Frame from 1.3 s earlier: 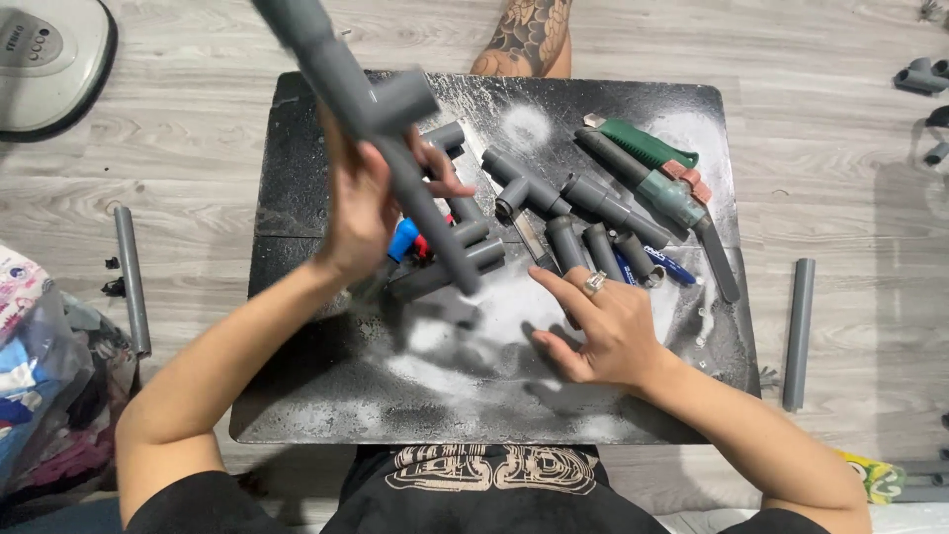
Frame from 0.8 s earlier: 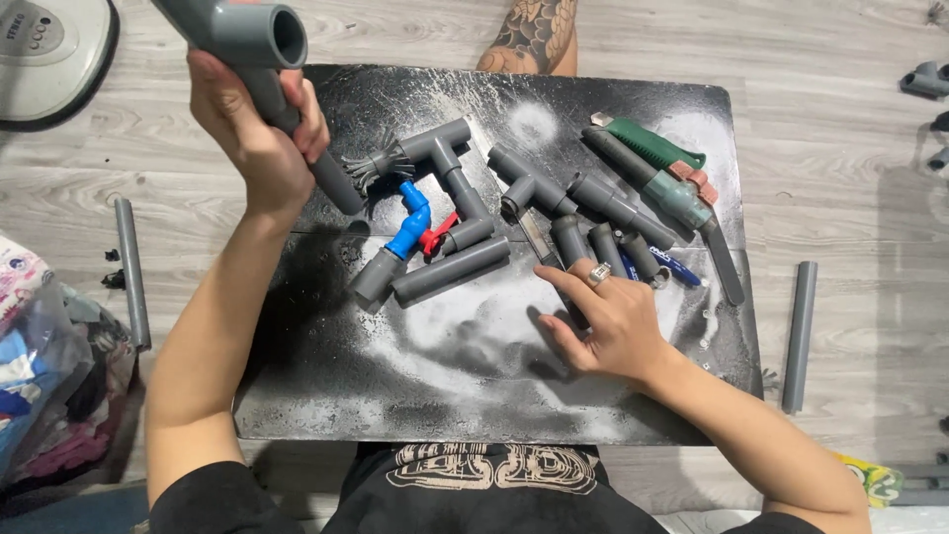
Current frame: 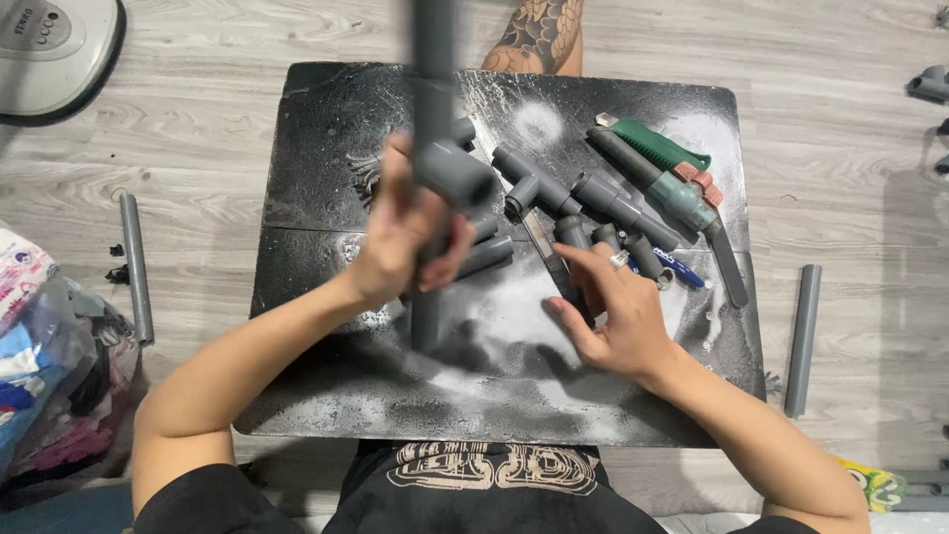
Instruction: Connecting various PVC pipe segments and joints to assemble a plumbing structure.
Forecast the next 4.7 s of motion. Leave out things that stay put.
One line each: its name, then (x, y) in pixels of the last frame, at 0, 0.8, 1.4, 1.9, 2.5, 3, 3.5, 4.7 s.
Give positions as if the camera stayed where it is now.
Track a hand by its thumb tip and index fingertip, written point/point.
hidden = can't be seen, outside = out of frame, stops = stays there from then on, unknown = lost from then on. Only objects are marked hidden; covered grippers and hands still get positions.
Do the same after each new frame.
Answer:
long gray pipe assembly with two T-joints: (433, 166) (604, 270) (638, 274) (643, 274) (634, 277) (610, 292) (586, 301) (576, 310)
gray T-joint pipe with frayed end: (458, 135) (458, 135) (458, 135) (458, 135) (458, 135) (430, 146) (418, 123) (461, 286)
gray PVC elbow piece: (483, 225) (483, 225) (483, 225) (483, 225) (483, 225) (472, 221) (482, 203) (582, 300)
left hand: (440, 209)/(428, 148) (520, 284)/(550, 261) (477, 199)/(496, 186) (458, 179)/(463, 148) (424, 177)/(425, 128) (420, 167)/(417, 114) (408, 142)/(405, 87) (508, 314)/(512, 242)
right hand: (551, 298)/(556, 247) (642, 272)/(603, 239) (675, 229)/(625, 227) (680, 223)/(618, 215) (671, 224)/(607, 217) (594, 273)/(588, 238) (589, 269)/(604, 231) (576, 317)/(574, 274)

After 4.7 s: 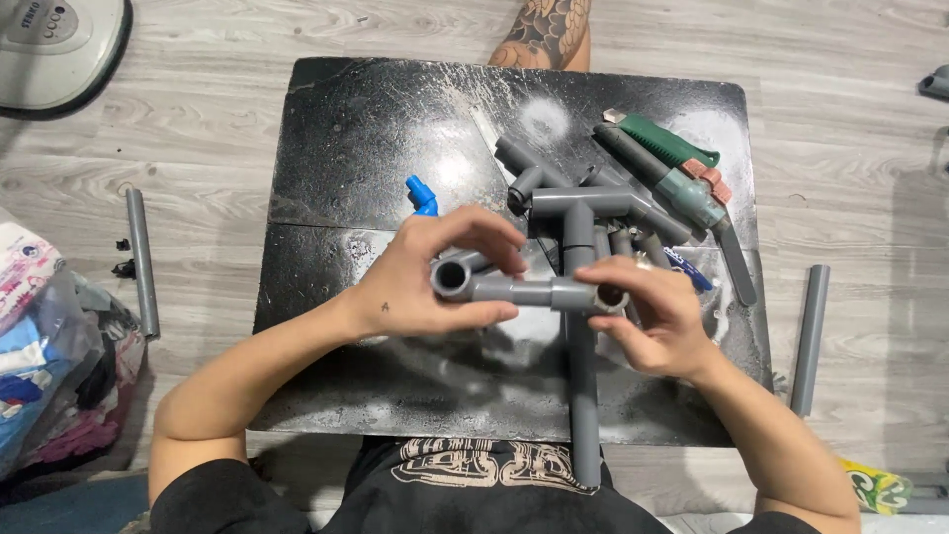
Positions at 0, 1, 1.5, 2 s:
gray T-joint pipe with frayed end: (469, 279) (420, 248) (483, 272) (498, 296)
gray PVC elbow piece: (589, 297) (642, 247) (664, 236) (611, 259)
left hand: (513, 310)/(518, 238) (501, 260)/(471, 231) (526, 303)/(508, 229) (531, 303)/(534, 261)
right hand: (581, 314)/(580, 272) (632, 274)/(641, 212) (627, 251)/(655, 198) (585, 274)/(602, 241)

